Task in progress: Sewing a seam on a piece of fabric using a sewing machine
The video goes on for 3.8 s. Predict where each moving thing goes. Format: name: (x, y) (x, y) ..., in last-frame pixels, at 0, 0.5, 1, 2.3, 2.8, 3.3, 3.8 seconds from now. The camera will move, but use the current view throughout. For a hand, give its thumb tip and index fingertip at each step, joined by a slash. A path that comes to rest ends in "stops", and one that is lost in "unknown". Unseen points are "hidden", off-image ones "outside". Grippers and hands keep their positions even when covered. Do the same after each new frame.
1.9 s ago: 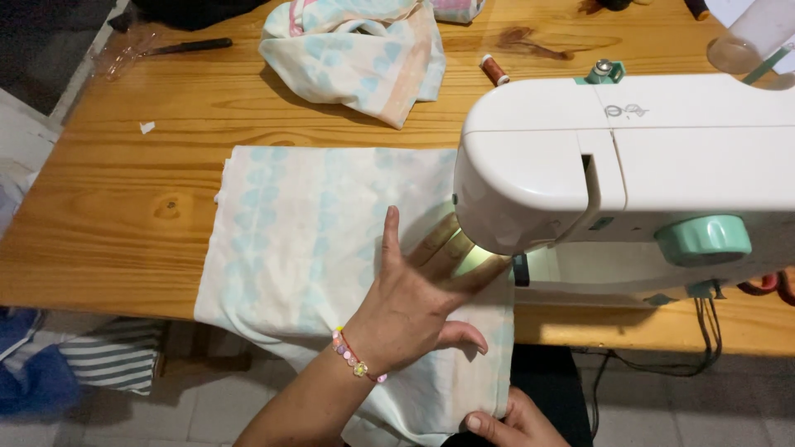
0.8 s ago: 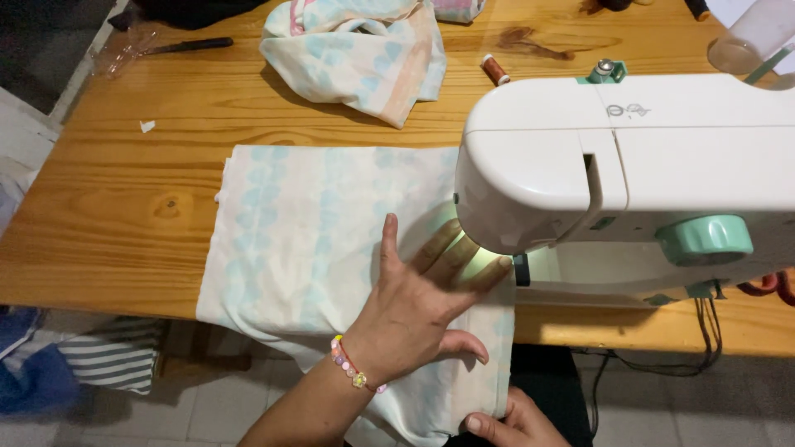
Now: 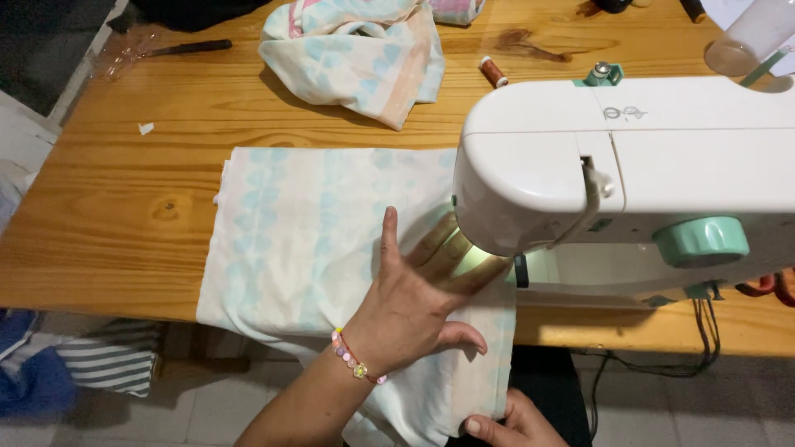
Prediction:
pastel blue and peach patterned fabric panel: (360, 268) (361, 270) (361, 268) (380, 281) (371, 295) (370, 276) (366, 286)
left hand: (490, 352)/(507, 259) (488, 372)/(503, 277) (487, 363)/(506, 268) (210, 266)/(168, 272) (128, 219)/(122, 221) (198, 258)/(190, 262) (133, 257)/(136, 262)
right hand: (468, 424)/(452, 419) (467, 424)/(465, 430) (469, 427)/(475, 439) (504, 346)/(506, 328) (509, 363)/(510, 360) (490, 361)/(500, 381) (496, 363)/(492, 360)

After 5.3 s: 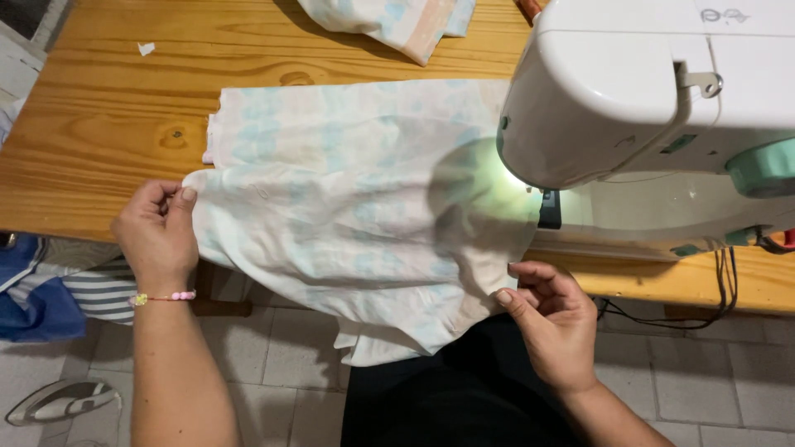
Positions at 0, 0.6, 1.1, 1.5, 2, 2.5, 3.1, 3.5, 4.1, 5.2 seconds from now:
pastel blue and peach patterned fabric panel: (366, 209) (367, 209) (369, 213) (369, 214) (370, 212) (381, 206) (389, 221) (375, 233) (379, 218) (379, 217)
left hand: (188, 191)/(188, 194) (189, 191)/(189, 194) (145, 183)/(145, 188) (183, 186)/(185, 189) (218, 158)/(209, 136) (215, 147)/(214, 114) (199, 159)/(197, 170) (218, 152)/(212, 159) (518, 299)/(541, 216) (510, 297)/(546, 209)
right hand: (503, 293)/(517, 271) (499, 298)/(513, 290) (534, 303)/(542, 305) (525, 289)/(531, 299) (507, 288)/(524, 293) (524, 285)/(540, 276) (497, 311)/(497, 300) (486, 333)/(477, 344) (479, 371)/(463, 355) (485, 377)/(462, 362)

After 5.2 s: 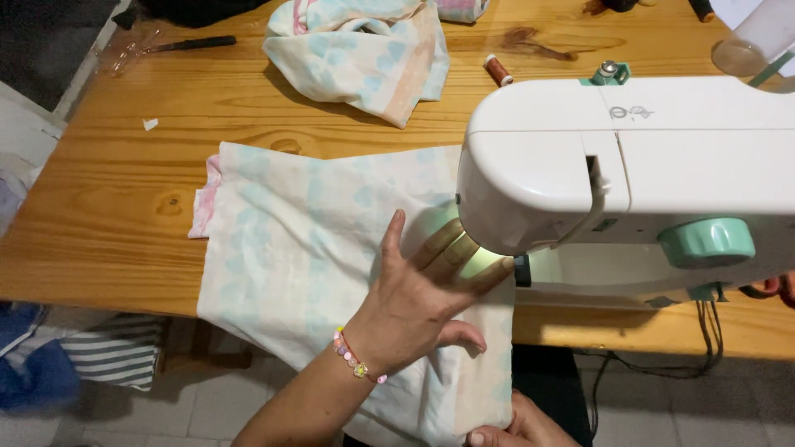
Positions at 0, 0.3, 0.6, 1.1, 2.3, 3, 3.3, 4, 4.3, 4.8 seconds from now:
left hand: (486, 350)/(508, 265) (486, 352)/(512, 263) (488, 350)/(512, 261) (483, 346)/(511, 257) (489, 367)/(509, 271) (486, 359)/(509, 263) (484, 353)/(512, 259) (481, 377)/(502, 273) (479, 370)/(504, 273) (478, 365)/(504, 267)
right hand: (469, 434)/(448, 417) (470, 434)/(446, 407) (470, 435)/(447, 417) (470, 435)/(454, 428) (472, 431)/(453, 416) (471, 426)/(469, 436) (472, 421)/(459, 416) (479, 384)/(465, 381) (476, 397)/(464, 399) (482, 386)/(465, 383)

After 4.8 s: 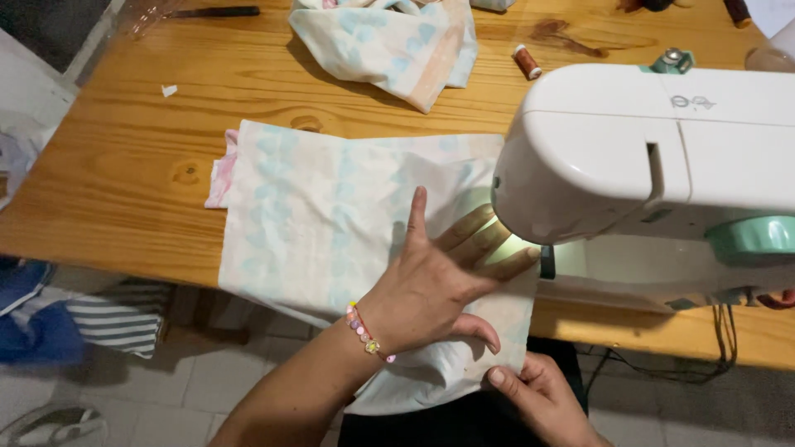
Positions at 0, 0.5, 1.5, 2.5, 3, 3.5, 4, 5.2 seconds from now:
pastel blue and peach patterned fabric panel: (376, 255) (423, 234) (368, 265) (366, 244) (365, 247) (362, 255) (373, 254) (373, 243)
left hand: (494, 351)/(531, 256) (210, 294)/(226, 292) (187, 232)/(190, 240) (193, 214)/(194, 222) (191, 214)/(192, 223) (170, 212)/(175, 228) (220, 204)/(206, 236) (495, 336)/(521, 258)
right hand: (492, 374)/(474, 371) (529, 330)/(522, 313) (485, 354)/(482, 336) (488, 347)/(496, 328) (475, 338)/(483, 333) (501, 349)/(518, 361) (486, 318)/(496, 316) (474, 393)/(480, 395)

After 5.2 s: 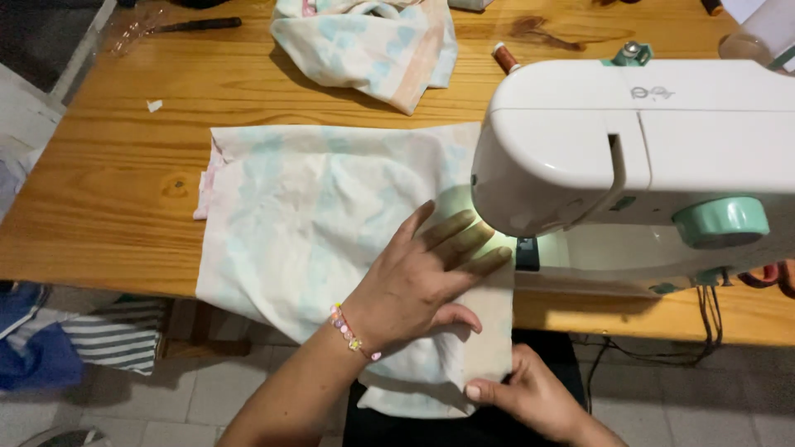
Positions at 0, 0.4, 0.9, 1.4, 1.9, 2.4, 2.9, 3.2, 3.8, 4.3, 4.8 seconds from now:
left hand: (483, 334)/(503, 256) (492, 338)/(510, 265) (486, 340)/(511, 263) (486, 337)/(513, 257) (486, 334)/(514, 250) (484, 330)/(513, 245) (495, 348)/(522, 252) (496, 348)/(519, 255) (495, 339)/(522, 245) (494, 335)/(522, 242) (492, 329)/(519, 245)
right hand: (468, 390)/(474, 393) (479, 395)/(475, 397) (478, 395)/(462, 392) (482, 392)/(466, 391) (483, 392)/(461, 383) (483, 391)/(465, 393) (481, 390)/(477, 406) (483, 391)/(471, 398) (480, 392)/(466, 396) (481, 390)/(468, 398) (482, 389)/(478, 405)

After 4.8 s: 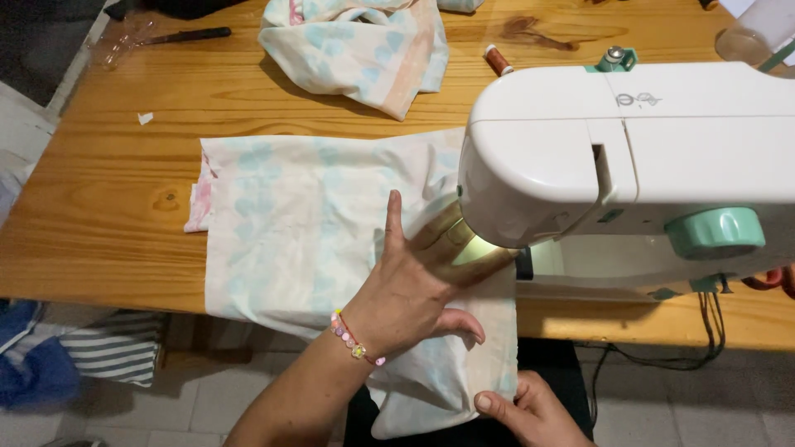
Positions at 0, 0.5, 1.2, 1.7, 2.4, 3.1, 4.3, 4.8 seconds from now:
left hand: (486, 339)/(510, 253) (488, 364)/(512, 261) (487, 350)/(513, 254) (482, 346)/(515, 255) (482, 342)/(512, 253) (484, 359)/(509, 264) stops
right hand: (479, 399)/(476, 415) (477, 397)/(475, 413) (478, 398)/(481, 416) (478, 396)/(478, 411) (479, 392)/(476, 405) (477, 391)/(471, 403) (481, 384)/(482, 396) (479, 384)/(473, 387)

